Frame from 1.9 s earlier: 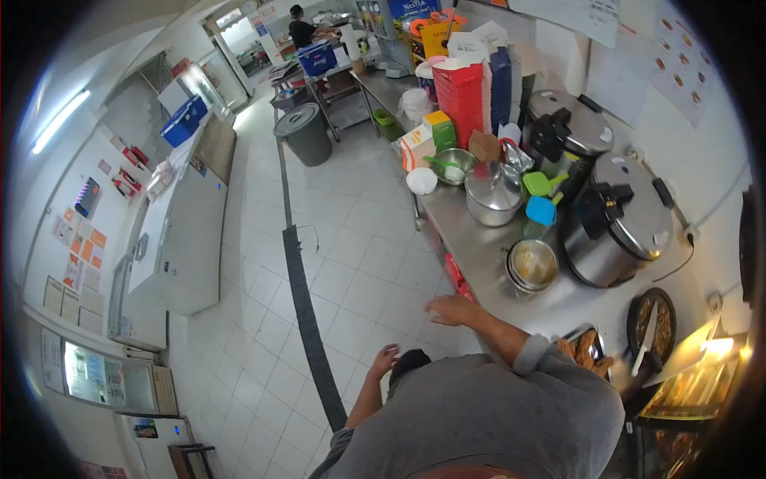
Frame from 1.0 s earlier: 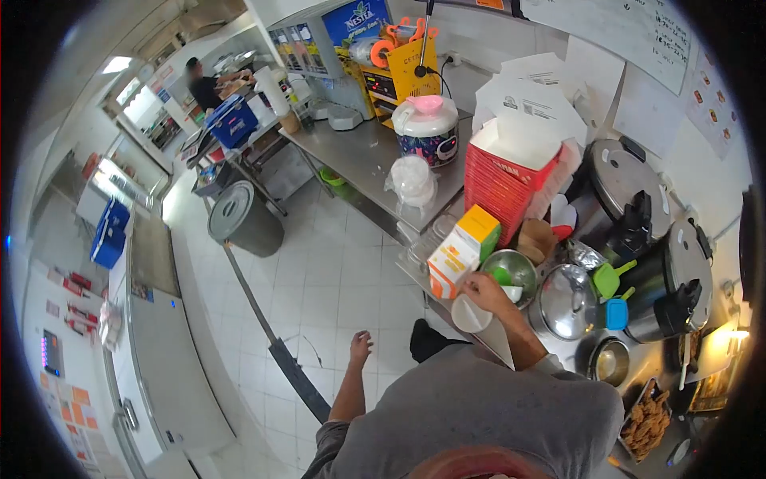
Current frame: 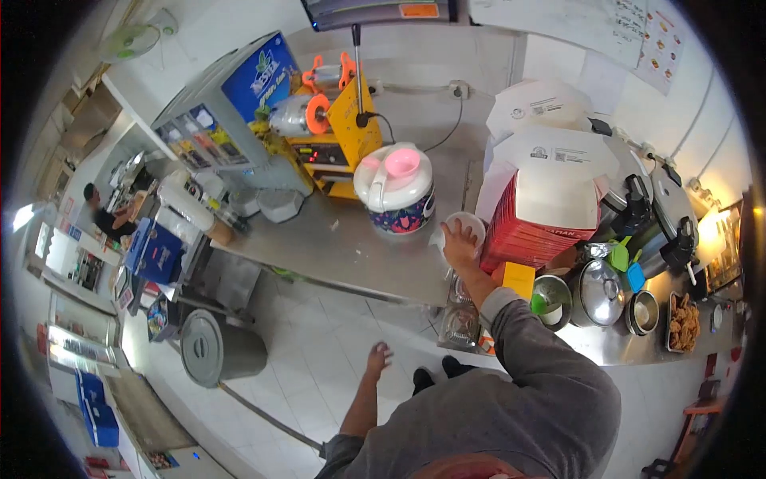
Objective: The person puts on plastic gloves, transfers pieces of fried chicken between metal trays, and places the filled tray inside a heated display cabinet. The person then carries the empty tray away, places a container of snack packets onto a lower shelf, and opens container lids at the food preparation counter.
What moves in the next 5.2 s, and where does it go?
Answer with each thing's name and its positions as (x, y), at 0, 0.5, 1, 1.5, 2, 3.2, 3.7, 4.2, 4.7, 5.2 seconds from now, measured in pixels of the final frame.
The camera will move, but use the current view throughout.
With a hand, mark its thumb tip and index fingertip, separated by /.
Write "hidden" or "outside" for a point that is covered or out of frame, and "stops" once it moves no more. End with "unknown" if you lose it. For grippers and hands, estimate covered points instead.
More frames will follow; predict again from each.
patterned drink jug with white and pink lid: (396, 188) (396, 184) (415, 170) (418, 170) (418, 170) hidden hidden hidden hidden hidden
left hand: (385, 344)/(383, 342) (368, 196)/(369, 203) (401, 175)/(409, 188) (452, 263)/(443, 254) (459, 464)/(454, 460) outside outside outside unknown
right hand: (449, 239)/(444, 226) (451, 333)/(448, 319) (502, 399)/(506, 400) (539, 401)/(547, 393) (536, 420)/(533, 422) (245, 478)/(253, 473) outside outside outside outside

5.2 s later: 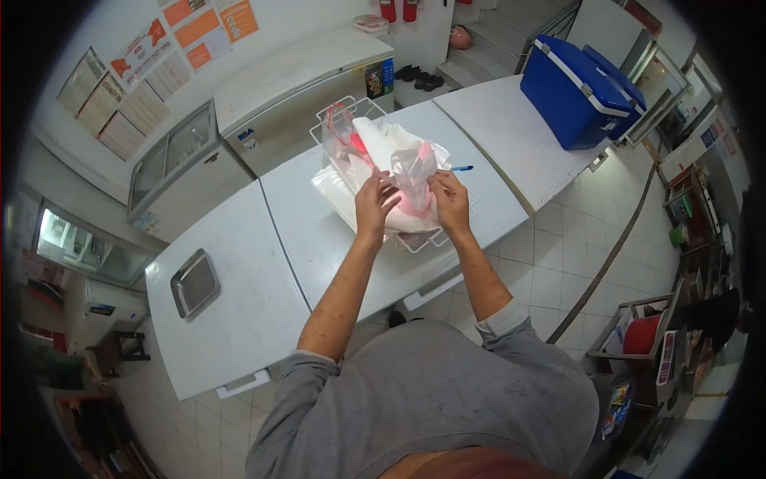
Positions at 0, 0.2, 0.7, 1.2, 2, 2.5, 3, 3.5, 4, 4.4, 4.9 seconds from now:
clear plastic glove: (413, 174) (411, 170) (480, 241) (530, 280) (635, 215) (617, 180) (624, 147) (637, 154) (642, 156) (650, 187) (646, 203)
glass refrigerator door: hidden hidden hidden (646, 95) (646, 95) (646, 95) (646, 95) (651, 86) (646, 84) (607, 67) hidden
left hand: (378, 175)/(388, 173) (380, 171)/(390, 180) (472, 245)/(471, 246) (529, 280)/(523, 280) (641, 217)/(638, 217) (617, 179)/(614, 179) (626, 146)/(625, 149) (638, 153)/(636, 155) (643, 158)/(641, 160) (656, 195)/(655, 198) (648, 209)/(646, 209)
right hand: (429, 179)/(426, 176) (426, 189)/(423, 181) (502, 256)/(493, 251) (586, 319)/(583, 314) (629, 315)/(627, 319) (679, 197)/(678, 197) (675, 127)/(674, 129) (679, 100)/(675, 99) (665, 92)/(665, 90) (636, 65)/(637, 63) (622, 153)/(620, 155)

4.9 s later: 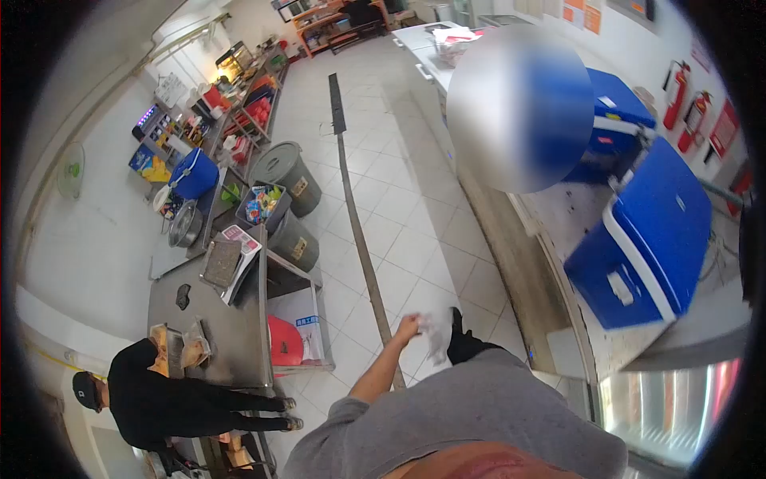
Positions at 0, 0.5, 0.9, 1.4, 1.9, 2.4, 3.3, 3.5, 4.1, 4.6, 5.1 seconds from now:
clear plastic glove: (434, 333) (326, 132) (314, 105) (305, 76) (284, 80) (280, 65) (277, 52) (270, 54) hidden hidden hidden
white-handled knife: hidden hidden hidden hidden hidden hidden (234, 83) (234, 83) (234, 83) (233, 83) (243, 68)
left hand: (422, 318)/(425, 318) (316, 142)/(319, 141) (308, 113)/(311, 118) (306, 79)/(305, 81) (280, 78)/(280, 80) (277, 66)/(278, 65) (274, 52)/(275, 54) (268, 53)/(269, 55) (248, 65)/(248, 66) (251, 67)/(250, 69) (253, 69)/(253, 71)
right hand: (548, 368)/(545, 372) (331, 125)/(334, 116) (317, 89)/(319, 88) (307, 74)/(309, 75) (286, 75)/(285, 76) (284, 65)/(282, 68) (280, 49)/(281, 53) (272, 53)/(270, 56) (245, 63)/(246, 64) (236, 78)/(235, 80) (243, 63)/(245, 63)

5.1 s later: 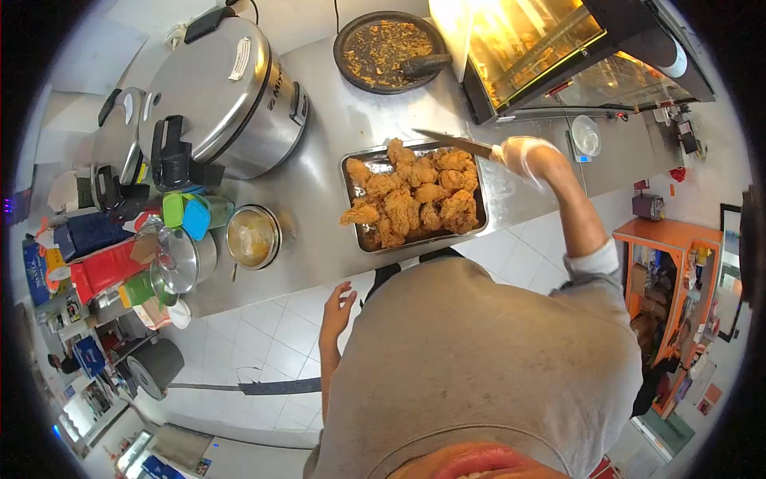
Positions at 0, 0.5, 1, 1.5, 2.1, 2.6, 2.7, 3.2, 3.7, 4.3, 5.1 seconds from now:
white-handled knife: (461, 144) (447, 171) (465, 164) (383, 60) (392, 68) stops
sliding glass cabinet door: (569, 90) (569, 90) (569, 90) hidden hidden (589, 80) (624, 93) (648, 94) stops
metal tray with crumbs: hidden hidden hidden hidden hidden hidden (551, 58) (551, 58) (552, 66) (587, 106) (529, 188)
left hand: (355, 293)/(350, 283) (354, 282)/(347, 270) (389, 300)/(381, 291) (398, 329)/(384, 322) (378, 311)/(375, 305) (410, 278)/(406, 276) (422, 279)/(418, 277) (494, 283)/(487, 277) (503, 279)/(495, 273) (493, 283)/(484, 278) (456, 273)/(447, 266)
right hand: (498, 154)/(509, 159) (480, 190)/(482, 189) (501, 167)/(516, 175) (402, 78)/(401, 75) (585, 86)/(592, 84) (598, 92)/(599, 97) (614, 92)/(614, 98) (576, 78)/(561, 83) (588, 82)/(586, 84) (622, 131)/(615, 118) (556, 218)/(554, 213)

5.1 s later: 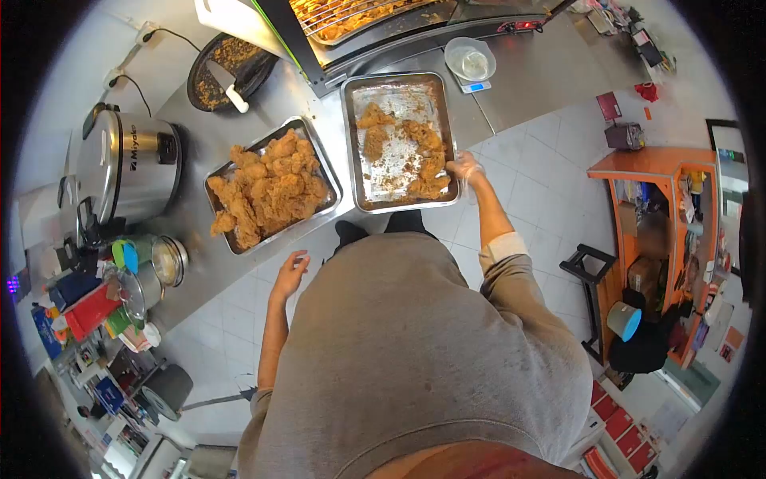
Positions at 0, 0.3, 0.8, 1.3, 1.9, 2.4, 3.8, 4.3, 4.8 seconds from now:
metal tray with crumbs: (400, 143) (384, 134) stops
fried chicken piece: (420, 134) (420, 134) (414, 123) (306, 144) hidden hidden hidden hidden hidden
left hand: (308, 259)/(306, 253) (329, 260)/(328, 256) (344, 274)/(343, 270) (314, 285)/(314, 280) (289, 314)/(292, 309) (281, 293)/(284, 286) (272, 291)/(276, 284) (268, 302)/(274, 297) (263, 286)/(269, 281)
right hand: (448, 167)/(447, 162) (432, 138)/(423, 111) (418, 136)/(408, 123) (303, 157)/(300, 133) (235, 240)/(232, 239) (241, 247)/(240, 243) (238, 212)/(230, 216) (211, 188)/(219, 173) (252, 194)/(249, 183)

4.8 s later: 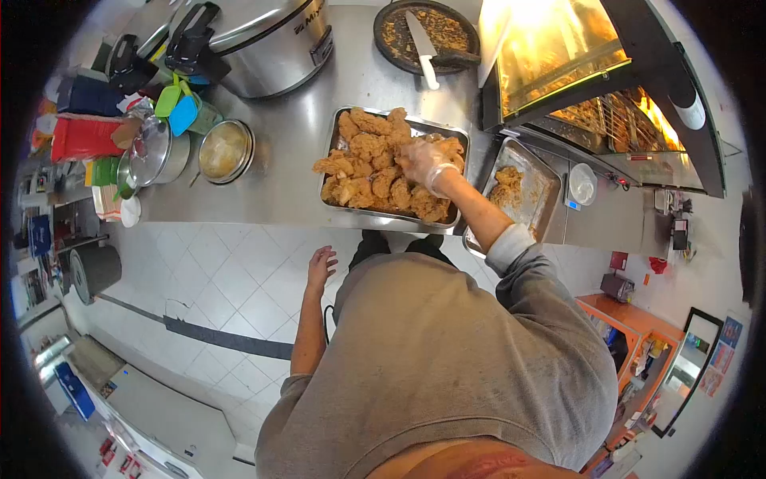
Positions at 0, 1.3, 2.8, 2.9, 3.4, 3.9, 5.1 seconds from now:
fried chicken piece: (509, 177) (509, 177) (444, 168) stops
fried chicken piece: (500, 195) (500, 195) (500, 195) (500, 195) (499, 191) (371, 163) (356, 165)
left hand: (327, 250)/(330, 248) (345, 263)/(347, 262) (362, 265)/(363, 264) (365, 263)/(365, 262) (358, 265)/(359, 264) (352, 261)/(353, 259) (371, 256)/(372, 255)
right hand: (410, 168)/(411, 155) (432, 183)/(435, 163) (459, 178)/(461, 164) (438, 192)/(441, 179) (496, 190)/(505, 187) (380, 188)/(375, 160) (513, 246)/(522, 233)

